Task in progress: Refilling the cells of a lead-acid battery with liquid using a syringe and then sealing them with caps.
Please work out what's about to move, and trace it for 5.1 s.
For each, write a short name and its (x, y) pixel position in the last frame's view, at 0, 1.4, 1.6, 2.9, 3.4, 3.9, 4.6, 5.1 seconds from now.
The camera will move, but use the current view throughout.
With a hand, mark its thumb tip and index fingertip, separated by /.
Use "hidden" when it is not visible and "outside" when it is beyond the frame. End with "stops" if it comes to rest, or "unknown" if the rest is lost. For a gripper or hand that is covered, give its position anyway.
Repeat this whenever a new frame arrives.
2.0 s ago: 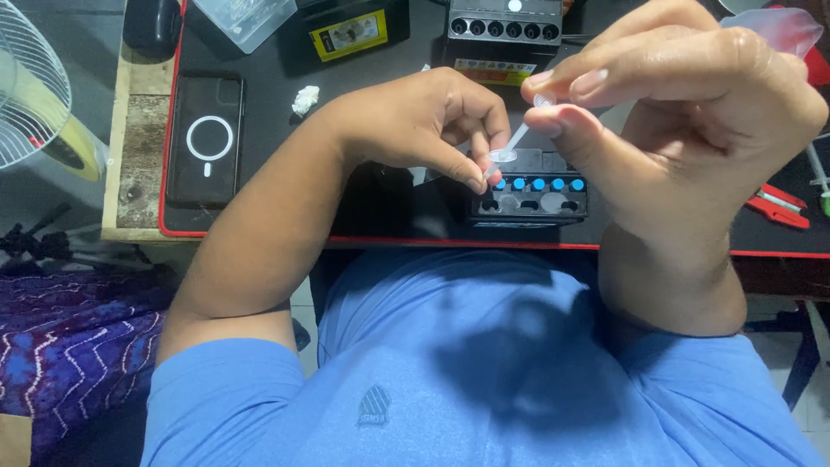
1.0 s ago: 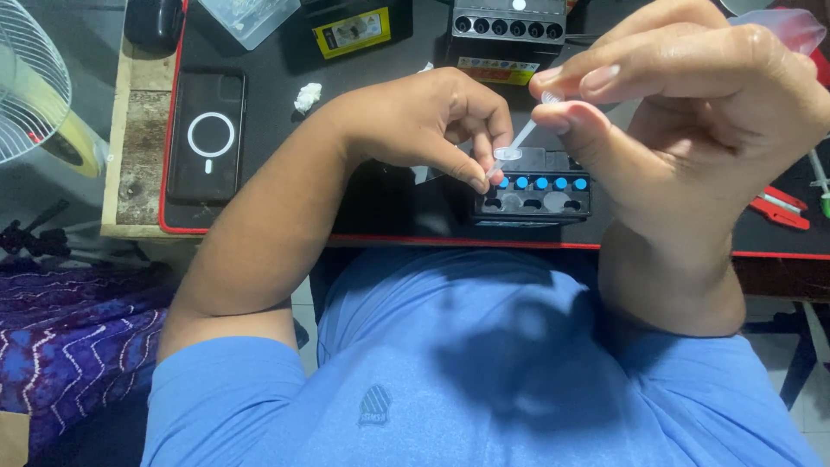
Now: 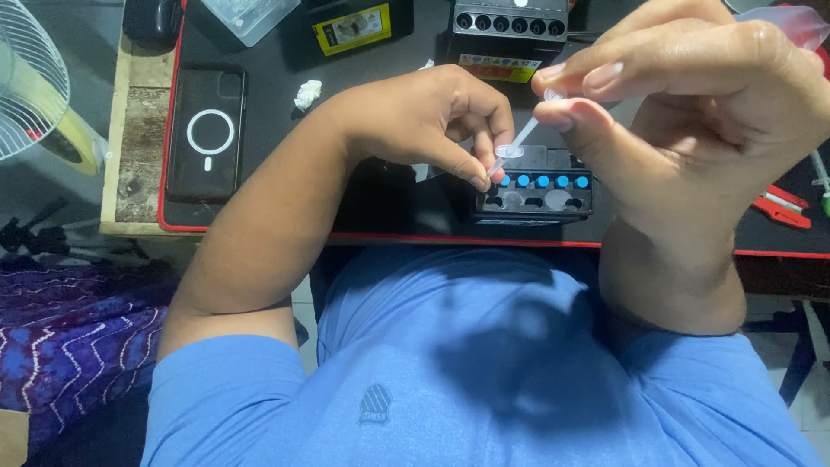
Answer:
clear syringe with brown tip: (508, 153) (654, 124) hidden hidden hidden (746, 128) (511, 155) (500, 154)
left hand: (486, 190)/(504, 162) (479, 68)/(508, 85) (476, 25)/(502, 71) (481, 26)/(504, 70) (482, 30)/(505, 72) (485, 32)/(506, 76) (498, 70)/(510, 84) (495, 182)/(513, 137)
right hand: (538, 80)/(604, 92) (663, 107)/(653, 112) unknown

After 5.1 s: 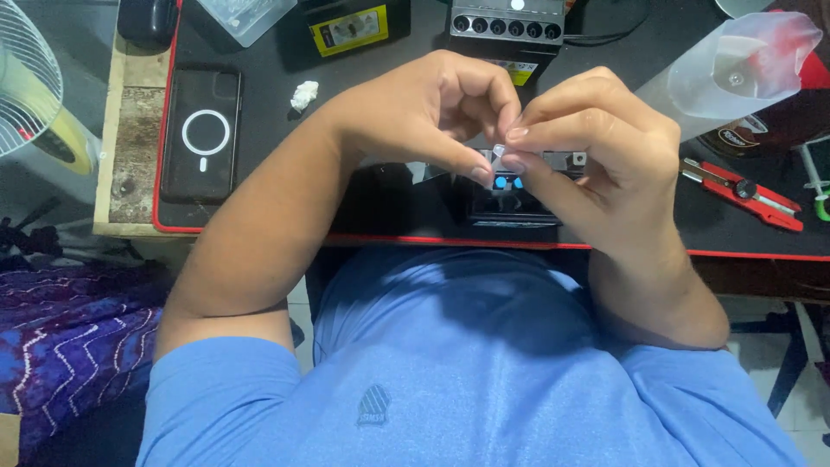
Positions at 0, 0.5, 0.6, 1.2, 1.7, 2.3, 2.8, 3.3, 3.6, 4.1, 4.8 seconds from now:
clear syringe with brown tip: (495, 156) (502, 158) stops
left hand: (490, 183)/(509, 139) (494, 188)/(503, 151) (494, 189)/(508, 150) (488, 191)/(505, 159) (488, 193)/(501, 163) (488, 193)/(501, 163) (486, 194)/(499, 164) (483, 194)/(500, 162) (483, 160)/(502, 131) (496, 110)/(502, 93) (497, 103)/(501, 86)
right hand: (499, 152)/(515, 143) (505, 145)/(518, 148) (501, 146)/(527, 139) (559, 98)/(628, 64) (553, 87)/(618, 66) (552, 97)/(597, 74) (565, 132)/(621, 71) (496, 162)/(535, 96) (497, 161)/(544, 80) stops

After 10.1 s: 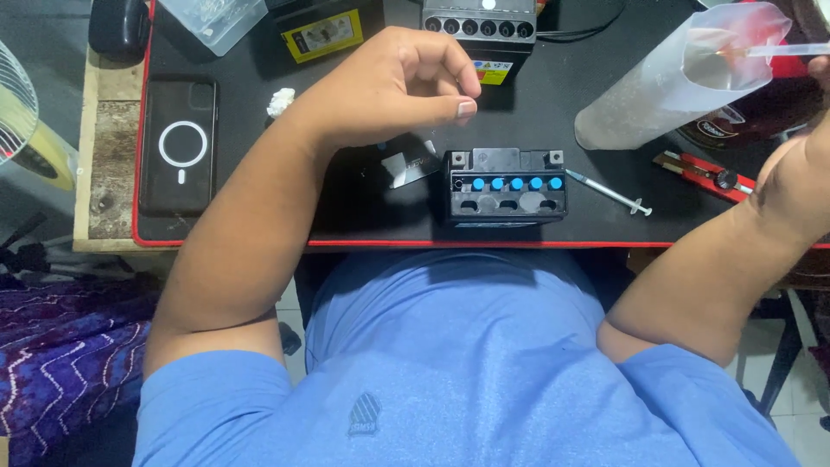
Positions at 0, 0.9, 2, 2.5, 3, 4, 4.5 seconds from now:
clear syringe with brown tip: (785, 51) (781, 54) (783, 56) (776, 95) (770, 133) (621, 189) (596, 177)
clear syringe with teal tip: (610, 192) (610, 192) (610, 192) (610, 192) (610, 192) (610, 192) (637, 188)
right hand: (821, 74)/(816, 69) (818, 73)/(812, 69) (826, 102)/(820, 82) unknown

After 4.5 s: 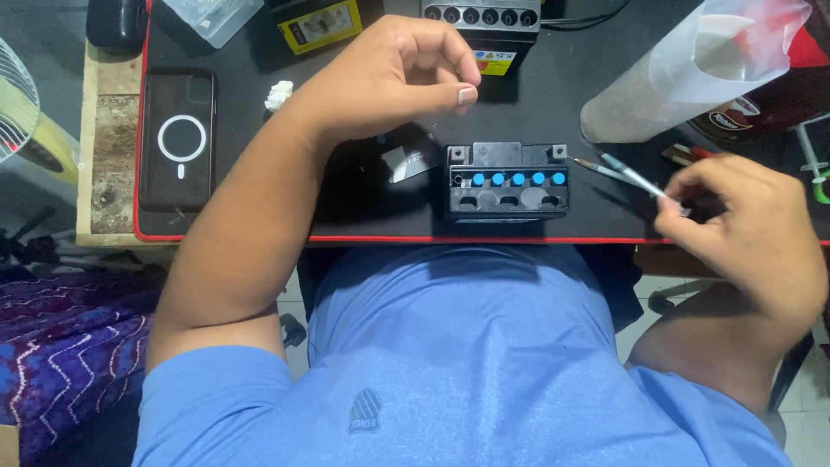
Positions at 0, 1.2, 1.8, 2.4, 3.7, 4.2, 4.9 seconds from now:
clear syringe with teal tip: (642, 183) (514, 144) (459, 143) (443, 157) (440, 168) (442, 155) (438, 152)
left hand: (473, 100)/(474, 91) (471, 83)/(473, 72) (474, 91)/(476, 73) (464, 151)/(456, 118) (471, 169)/(491, 127) (481, 160)/(483, 119) (479, 155)/(481, 116)
right hand: (669, 206)/(673, 200) (593, 119)/(670, 94) (509, 133)/(543, 105) (477, 158)/(510, 127) (483, 157)/(494, 145) (485, 146)/(499, 139) (476, 136)/(499, 115)

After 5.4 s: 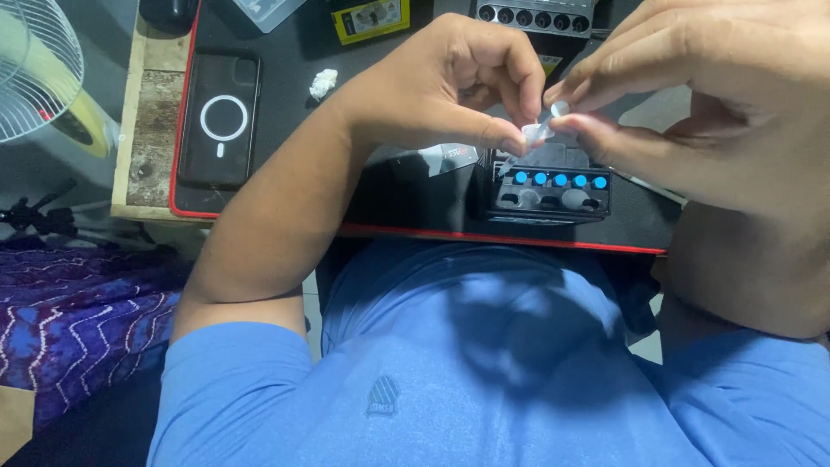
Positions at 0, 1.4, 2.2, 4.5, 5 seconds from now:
left hand: (523, 155)/(535, 116) (523, 156)/(533, 119) (526, 154)/(531, 119) (516, 44)/(512, 57) (517, 44)/(511, 56)
right hand: (556, 130)/(567, 93) (602, 91)/(664, 46) (604, 81)/(683, 36) unknown

